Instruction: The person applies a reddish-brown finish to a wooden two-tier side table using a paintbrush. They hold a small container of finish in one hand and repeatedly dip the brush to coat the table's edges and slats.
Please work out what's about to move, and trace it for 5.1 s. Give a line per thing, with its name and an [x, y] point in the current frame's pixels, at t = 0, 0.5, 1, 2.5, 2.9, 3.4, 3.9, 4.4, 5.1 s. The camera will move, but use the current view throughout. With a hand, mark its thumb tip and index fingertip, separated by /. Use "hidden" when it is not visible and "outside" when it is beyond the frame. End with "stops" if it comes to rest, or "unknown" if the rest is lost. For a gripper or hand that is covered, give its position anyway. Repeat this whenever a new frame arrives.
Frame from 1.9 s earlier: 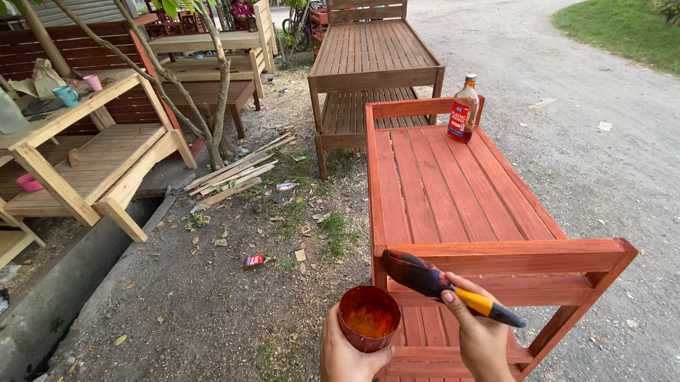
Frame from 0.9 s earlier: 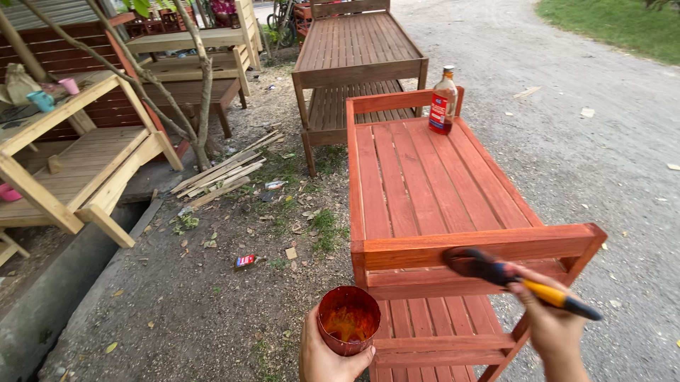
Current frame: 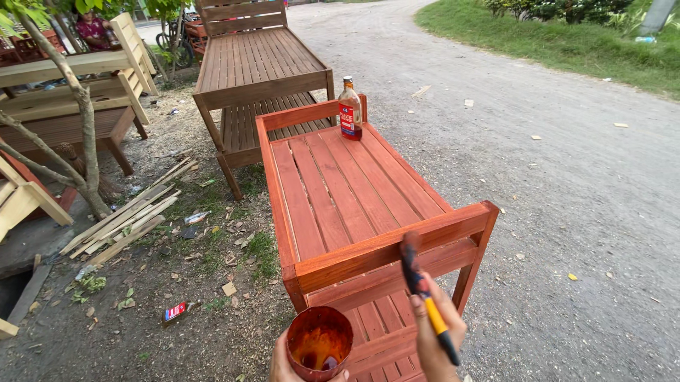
small red cup of finish: [319, 343] [292, 347] [322, 339] [363, 322] [337, 329] [316, 338] [346, 338] [328, 332] [337, 335]
yellow and black paintbrush: [427, 298] [325, 328] [490, 276] [474, 288] [432, 291] [371, 319] [353, 335] [394, 314] [483, 271]
left hand: [344, 366]/[297, 315] [316, 364]/[273, 325] [346, 363]/[300, 319] [385, 347]/[340, 296] [363, 350]/[313, 301] [339, 356]/[292, 314] [356, 353]/[315, 314] [355, 359]/[305, 313] [357, 361]/[310, 314]
right hand: [416, 297]/[428, 275] [322, 337]/[316, 311] [481, 275]/[489, 258] [464, 285]/[474, 269] [420, 292]/[435, 272] [363, 323]/[364, 297] [340, 344]/[341, 322] [390, 316]/[383, 300] [476, 275]/[485, 255]

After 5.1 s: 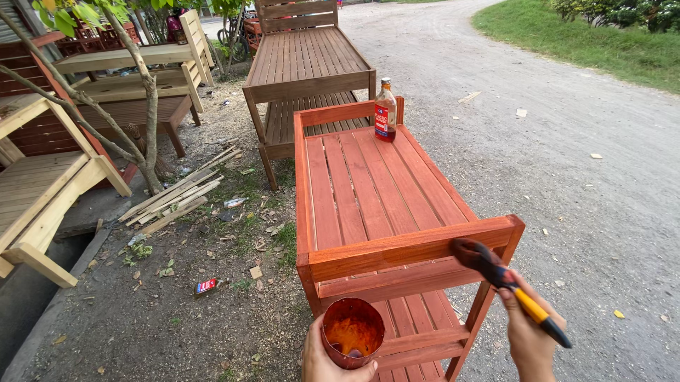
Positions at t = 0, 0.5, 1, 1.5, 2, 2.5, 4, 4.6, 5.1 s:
small red cup of finish: [352, 332] [322, 338] [278, 351] [308, 340] [299, 339] [312, 336] [316, 345] [300, 351] [295, 349]
yellow and black paintbrush: [510, 289] [459, 297] [352, 321] [476, 273] [375, 292] [391, 294] [435, 296] [367, 312] [369, 306]
left hand: [369, 361]/[328, 308] [342, 363]/[299, 317] [306, 367]/[261, 332] [330, 360]/[284, 321] [323, 362]/[271, 328] [334, 359]/[284, 320] [337, 368]/[297, 323] [325, 371]/[269, 339] [318, 372]/[264, 337]
right hand: [502, 291]/[514, 272] [448, 295]/[463, 277] [346, 323]/[353, 295] [471, 274]/[467, 258] [371, 298]/[366, 275] [388, 298]/[381, 277] [424, 294]/[443, 274] [361, 315]/[358, 291] [366, 310]/[362, 289]

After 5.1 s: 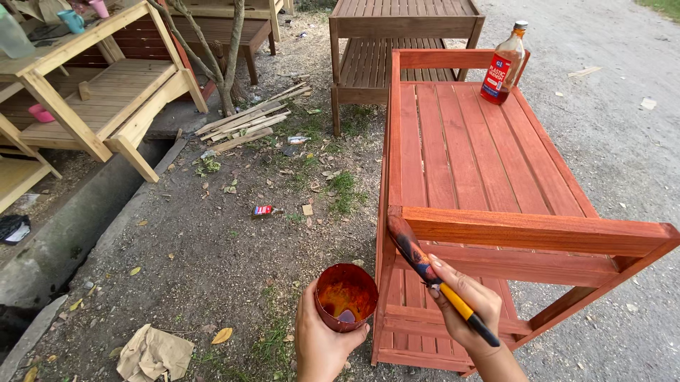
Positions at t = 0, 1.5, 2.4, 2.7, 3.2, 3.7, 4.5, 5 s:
small red cup of finish: [345, 297] [339, 296] [368, 298] [382, 299] [370, 304] [376, 311] [370, 308] [414, 335]
yellow and black paintbrush: [439, 282] [396, 295] [428, 296] [382, 303] [465, 317] [454, 288] [498, 311] [606, 323]
left hand: [364, 326]/[317, 276] [356, 326]/[311, 273] [385, 329]/[342, 269] [391, 328]/[354, 268] [388, 338]/[348, 279] [390, 343]/[352, 284] [378, 342]/[351, 279] [416, 371]/[404, 299]
right hand: [433, 285]/[436, 262] [402, 299]/[388, 280] [418, 301]/[416, 279] [373, 317]/[369, 287] [467, 308]/[465, 305] [452, 278]/[454, 290] [497, 292]/[503, 303] [607, 310]/[617, 323]

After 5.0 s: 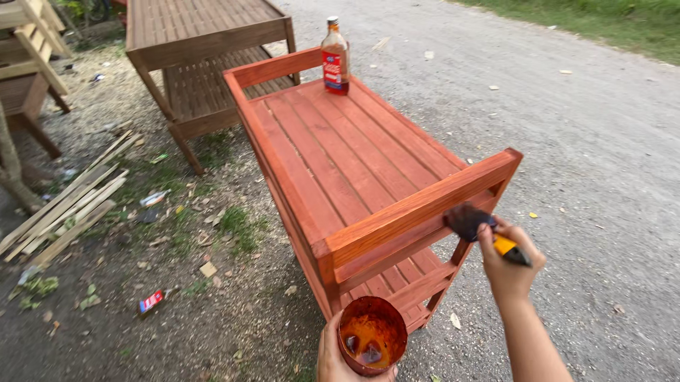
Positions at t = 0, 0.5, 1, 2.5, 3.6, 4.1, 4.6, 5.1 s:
small red cup of finish: [371, 334] [388, 318] [393, 306] [388, 323] [304, 332] [307, 340] [290, 330] [303, 337]
yellow and black paintbrush: [489, 235] [457, 258] [492, 242] [492, 236] [404, 343] [452, 302] [375, 345] [442, 301]
left hand: [389, 366]/[346, 307] [404, 339]/[360, 292] [395, 302]/[366, 272] [382, 317]/[363, 292] [318, 365]/[285, 303] [321, 373]/[291, 307] [305, 361]/[278, 300] [317, 370]/[285, 304]
right hand: [485, 225]/[494, 230] [449, 253]/[457, 254] [481, 244]/[486, 231] [480, 238]/[484, 229] [398, 349]/[403, 336] [452, 299]/[460, 293] [367, 343]/[372, 334] [437, 297]/[443, 290]

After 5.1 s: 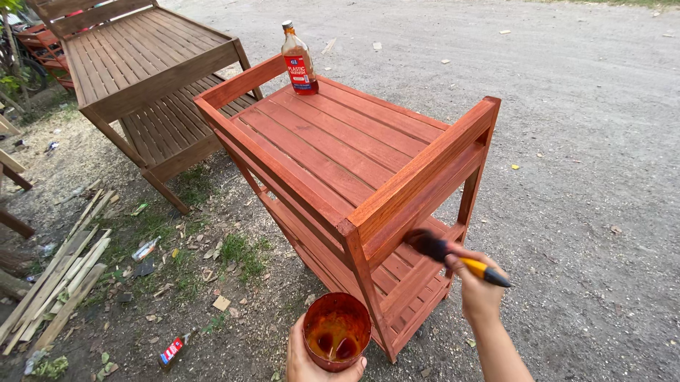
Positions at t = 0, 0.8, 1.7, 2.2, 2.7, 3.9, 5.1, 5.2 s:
small red cup of finish: [337, 331] [347, 323] [387, 321] [385, 321] [377, 324] [340, 325] stops
yellow and black paintbrush: [456, 258] [467, 251] [430, 316] [450, 268] [505, 216] [443, 281] [418, 300] [413, 311]
left hand: [360, 356]/[310, 305] [367, 353]/[318, 300] [403, 352]/[356, 291] [405, 351]/[359, 296] [390, 335]/[347, 296] [360, 340]/[320, 303] [357, 340]/[325, 306] [356, 340]/[328, 303]
right hand: [450, 256]/[454, 248] [458, 253]/[461, 243] [422, 322]/[420, 306] [454, 268]/[455, 258] [505, 214]/[513, 212] [450, 284]/[452, 276] [402, 300]/[409, 272] [398, 316]/[400, 284]

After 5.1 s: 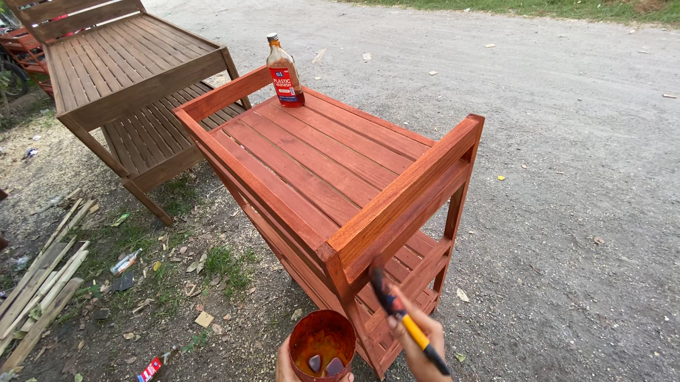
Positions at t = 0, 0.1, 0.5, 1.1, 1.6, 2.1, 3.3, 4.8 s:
small red cup of finish: [322, 346] [322, 344] [347, 342] [402, 304] [423, 298] [439, 295] [406, 302] [395, 299]
yellow and black paintbrush: [405, 319] [399, 331] [443, 263] [489, 217] [510, 253] [449, 297] [486, 204] [486, 217]
left hand: [342, 363]/[309, 326] [340, 363]/[312, 322] [355, 338]/[316, 303] [410, 300]/[364, 267] [443, 320]/[388, 277] [462, 320]/[407, 274] [418, 310]/[371, 280] [421, 307]/[368, 277]
right hand: [388, 320]/[395, 290] [384, 337]/[386, 303] [433, 267]/[432, 246] [478, 215]/[482, 203] [496, 263]/[480, 240] [452, 312]/[431, 287] [487, 204]/[488, 193] [473, 218]/[476, 206]

